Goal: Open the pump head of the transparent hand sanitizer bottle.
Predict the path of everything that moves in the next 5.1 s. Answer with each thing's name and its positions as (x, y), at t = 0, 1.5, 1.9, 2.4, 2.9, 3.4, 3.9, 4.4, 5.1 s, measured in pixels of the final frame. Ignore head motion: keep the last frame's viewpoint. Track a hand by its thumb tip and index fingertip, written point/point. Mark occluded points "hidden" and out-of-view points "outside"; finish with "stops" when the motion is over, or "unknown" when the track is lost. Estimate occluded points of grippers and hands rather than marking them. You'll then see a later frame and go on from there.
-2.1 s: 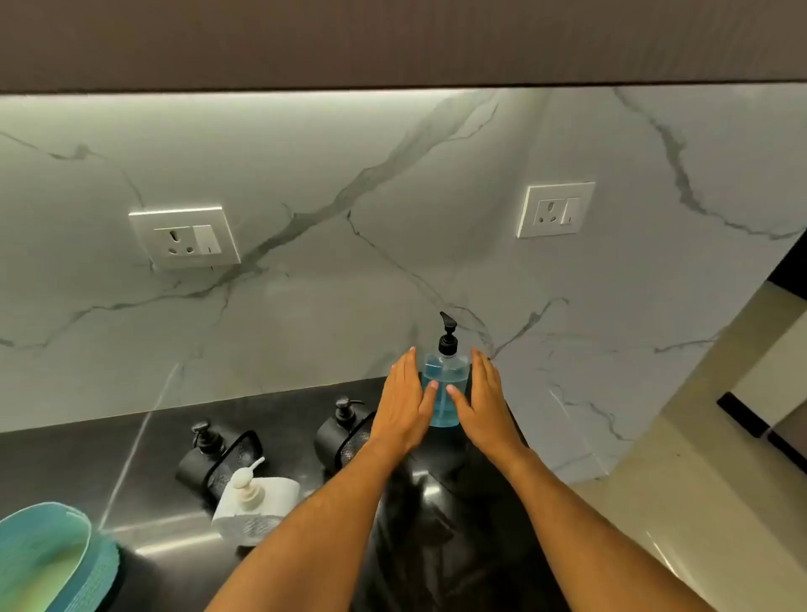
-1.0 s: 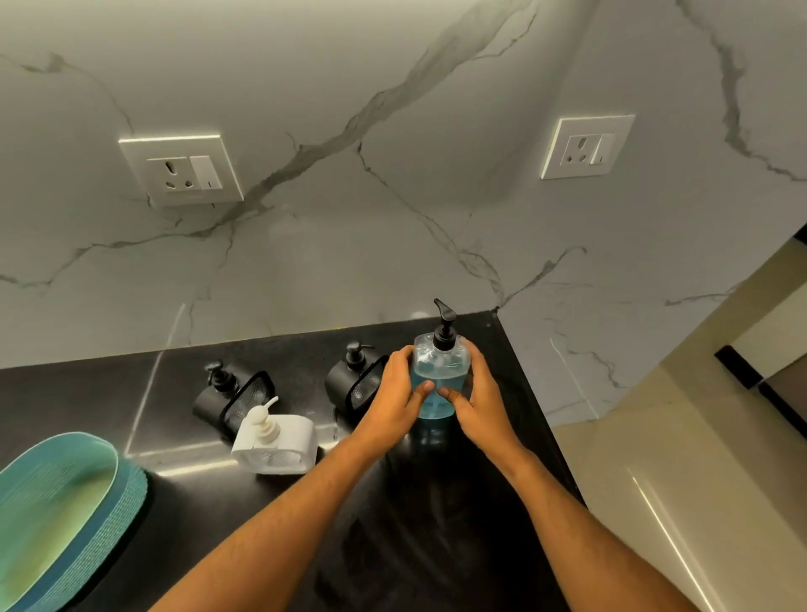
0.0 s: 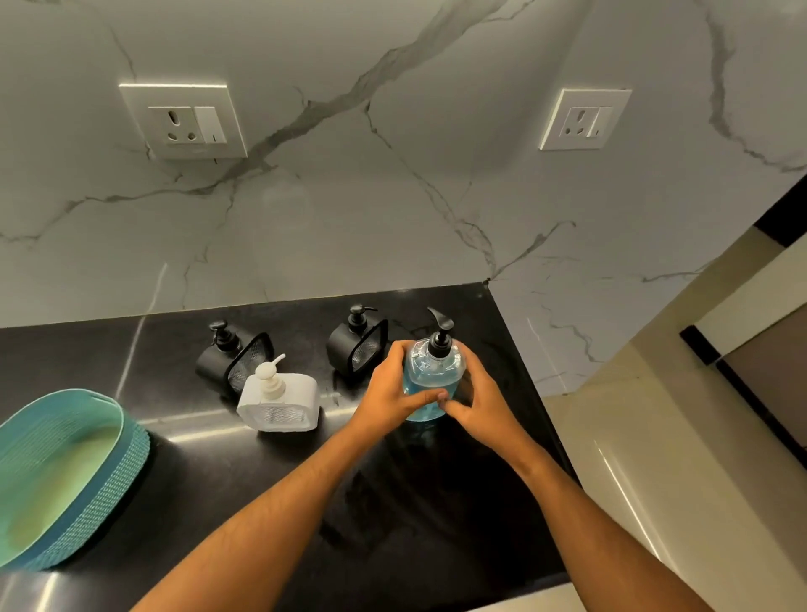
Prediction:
black pump head with tube: (440, 339) (441, 335) (441, 336) (443, 336) (441, 339) (443, 330) (467, 305) (501, 271) (558, 269)
right hand: (437, 399)/(446, 344) (431, 349)/(438, 322) (430, 351)/(443, 326) (436, 355)/(442, 327) (422, 353)/(439, 325) (431, 343)/(439, 322) (448, 319)/(461, 297) (479, 276)/(496, 248) (530, 264)/(552, 237)

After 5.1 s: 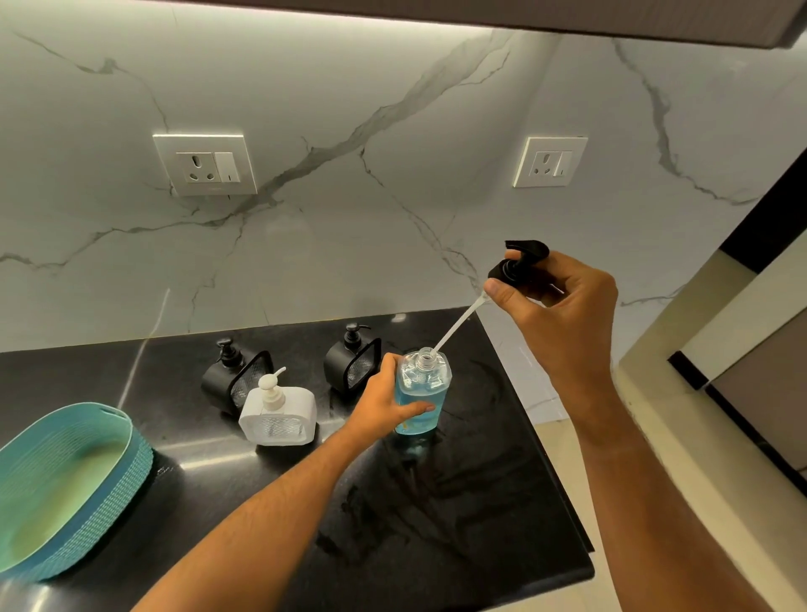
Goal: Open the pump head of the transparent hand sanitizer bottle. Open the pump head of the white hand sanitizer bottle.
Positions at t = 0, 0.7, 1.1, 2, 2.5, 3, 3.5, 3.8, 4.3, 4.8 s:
transparent bottle of blue sanitizer: (421, 391) (421, 390) (425, 381) (430, 364) stops
black pump head with tube: (508, 271) (558, 290) (546, 332) (483, 419) (474, 417) (470, 418) (456, 418) stops
left hand: (433, 405)/(410, 369) (432, 402)/(417, 364) (437, 389)/(423, 355) (442, 374)/(426, 338) (444, 374)/(426, 338) (443, 381)/(422, 341) (425, 391)/(396, 348) (391, 429)/(364, 381) (277, 471)/(244, 433) (269, 439)/(240, 397)
right hand: (493, 273)/(512, 252) (542, 290)/(564, 275) (531, 329)/(552, 322) (467, 424)/(483, 409) (459, 423)/(477, 409) (457, 422)/(478, 409) (459, 421)/(489, 406) (421, 433)/(443, 405) (313, 446)/(331, 403) (291, 430)/(298, 392)

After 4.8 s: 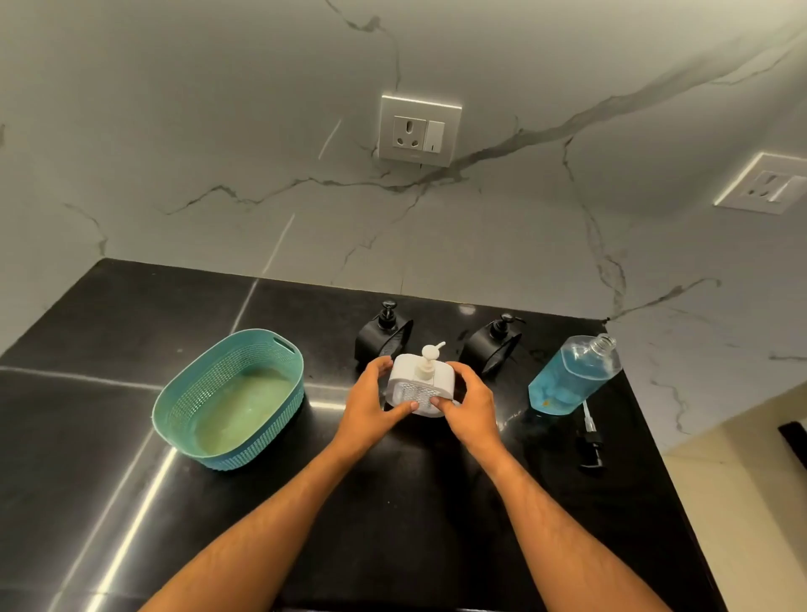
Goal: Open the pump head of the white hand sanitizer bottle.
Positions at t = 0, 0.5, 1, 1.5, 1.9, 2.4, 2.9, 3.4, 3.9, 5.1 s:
white sanitizer bottle: (420, 385) (426, 398) (437, 401) (443, 402) (442, 400) (443, 401) (450, 405) (467, 413) (472, 418) (444, 425)
white pump head with tube: (429, 361) (431, 377) (460, 378) (467, 379) (466, 376) (466, 380) (475, 385) (493, 392) (512, 393) (525, 468)
left hand: (417, 406)/(393, 359) (435, 413)/(422, 374) (453, 409)/(439, 384) (459, 412)/(446, 383) (460, 410)/(446, 381) (461, 412)/(448, 383) (472, 417)/(458, 387) (492, 431)/(471, 392) (487, 435)/(465, 402) (469, 431)/(431, 426)
right hand: (433, 402)/(443, 368) (434, 414)/(446, 377) (436, 384)/(461, 381) (445, 393)/(466, 374) (449, 395)/(463, 367) (447, 402)/(465, 358) (450, 398)/(468, 375) (486, 411)/(478, 385) (504, 398)/(509, 379) (514, 473)/(522, 457)

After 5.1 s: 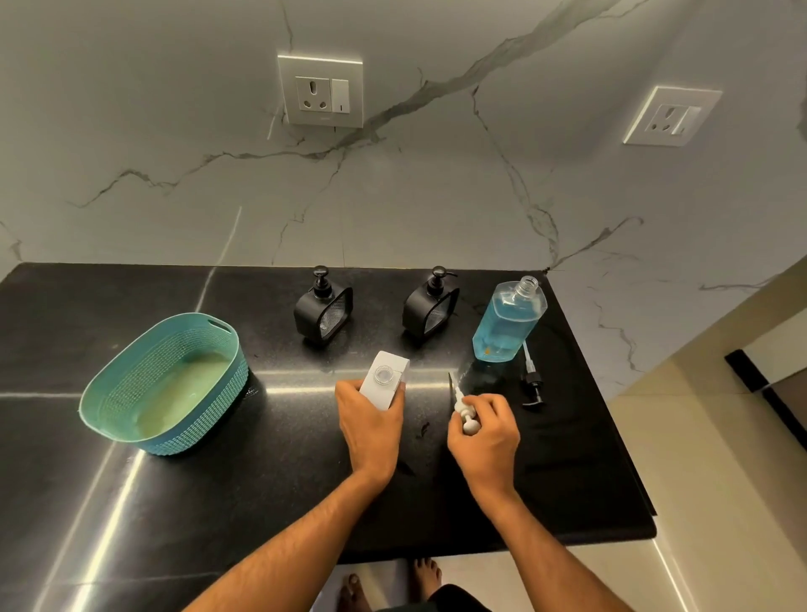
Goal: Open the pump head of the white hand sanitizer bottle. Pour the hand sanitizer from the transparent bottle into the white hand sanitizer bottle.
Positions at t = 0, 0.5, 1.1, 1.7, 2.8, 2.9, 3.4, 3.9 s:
transparent bottle of blue sanitizer: (509, 321) (509, 321) (509, 321) (509, 319) (508, 327) (508, 328) (516, 331) (541, 316)
white sanitizer bottle: (383, 381) (387, 387) (383, 372) (404, 329) (400, 334) (397, 332) (394, 329) (421, 334)
left hand: (406, 383)/(368, 383) (410, 402)/(373, 381) (406, 384)/(377, 367) (420, 344)/(393, 326) (416, 349)/(387, 329) (413, 347)/(385, 328) (408, 345)/(382, 320) (432, 356)/(412, 326)
right hand: (455, 417)/(461, 401) (450, 434)/(460, 410) (473, 398)/(492, 377) (499, 341)/(527, 299) (494, 342)/(510, 315) (494, 342)/(510, 317) (494, 342)/(520, 318) (517, 327)/(548, 306)

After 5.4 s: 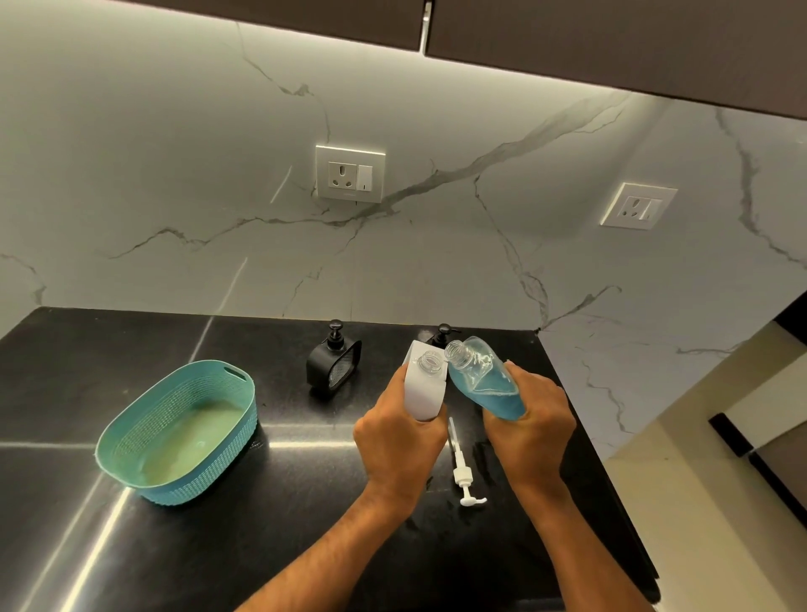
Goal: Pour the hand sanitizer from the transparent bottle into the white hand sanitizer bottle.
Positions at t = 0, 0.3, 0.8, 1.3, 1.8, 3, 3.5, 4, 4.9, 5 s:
transparent bottle of blue sanitizer: (489, 380) (489, 376) (492, 371) (500, 366) (503, 360) (505, 357) stops
white sanitizer bottle: (425, 380) (427, 379) (427, 375) (425, 372) (427, 368) stops
left hand: (450, 402)/(416, 361) (453, 402)/(414, 361) (453, 397)/(417, 356) (449, 392)/(413, 355) (451, 388)/(416, 352) (451, 387)/(415, 350) stops
right hand: (477, 399)/(508, 366) (481, 398)/(512, 360) (485, 391)/(513, 351) (487, 384)/(510, 344) (492, 378)/(510, 339) (495, 375)/(510, 336) stops

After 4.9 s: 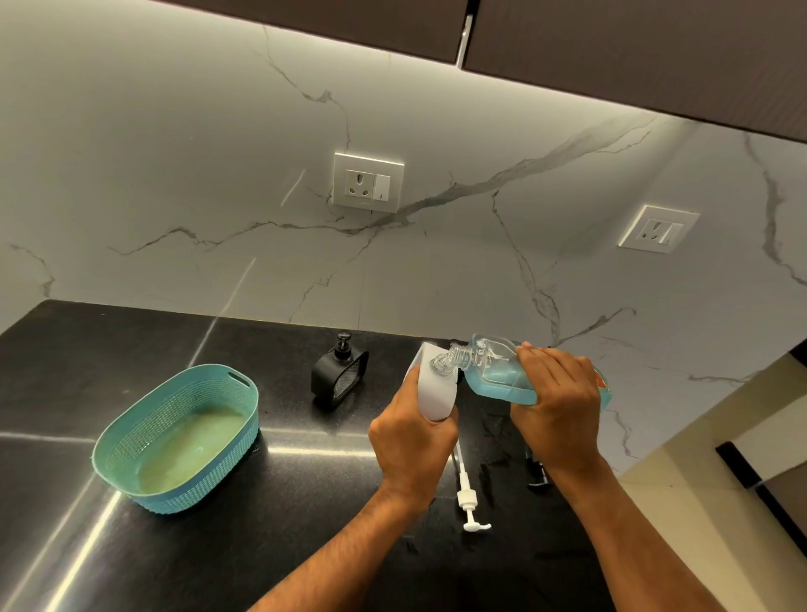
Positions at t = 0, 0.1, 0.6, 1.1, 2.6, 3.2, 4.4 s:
transparent bottle of blue sanitizer: (518, 374) (518, 373) (517, 372) (501, 366) (456, 352) (453, 350) (450, 356)
white sanitizer bottle: (436, 382) (436, 382) (435, 381) (417, 376) (374, 376) stops
left hand: (460, 403)/(423, 364) (461, 403)/(424, 364) (459, 402)/(423, 361) (441, 395)/(403, 358) (400, 393)/(359, 358) stops
right hand: (506, 394)/(525, 354) (506, 394)/(526, 353) (502, 393)/(523, 352) (489, 387)/(504, 345) (446, 371)/(456, 330) (442, 369)/(454, 329) (448, 376)/(455, 334)

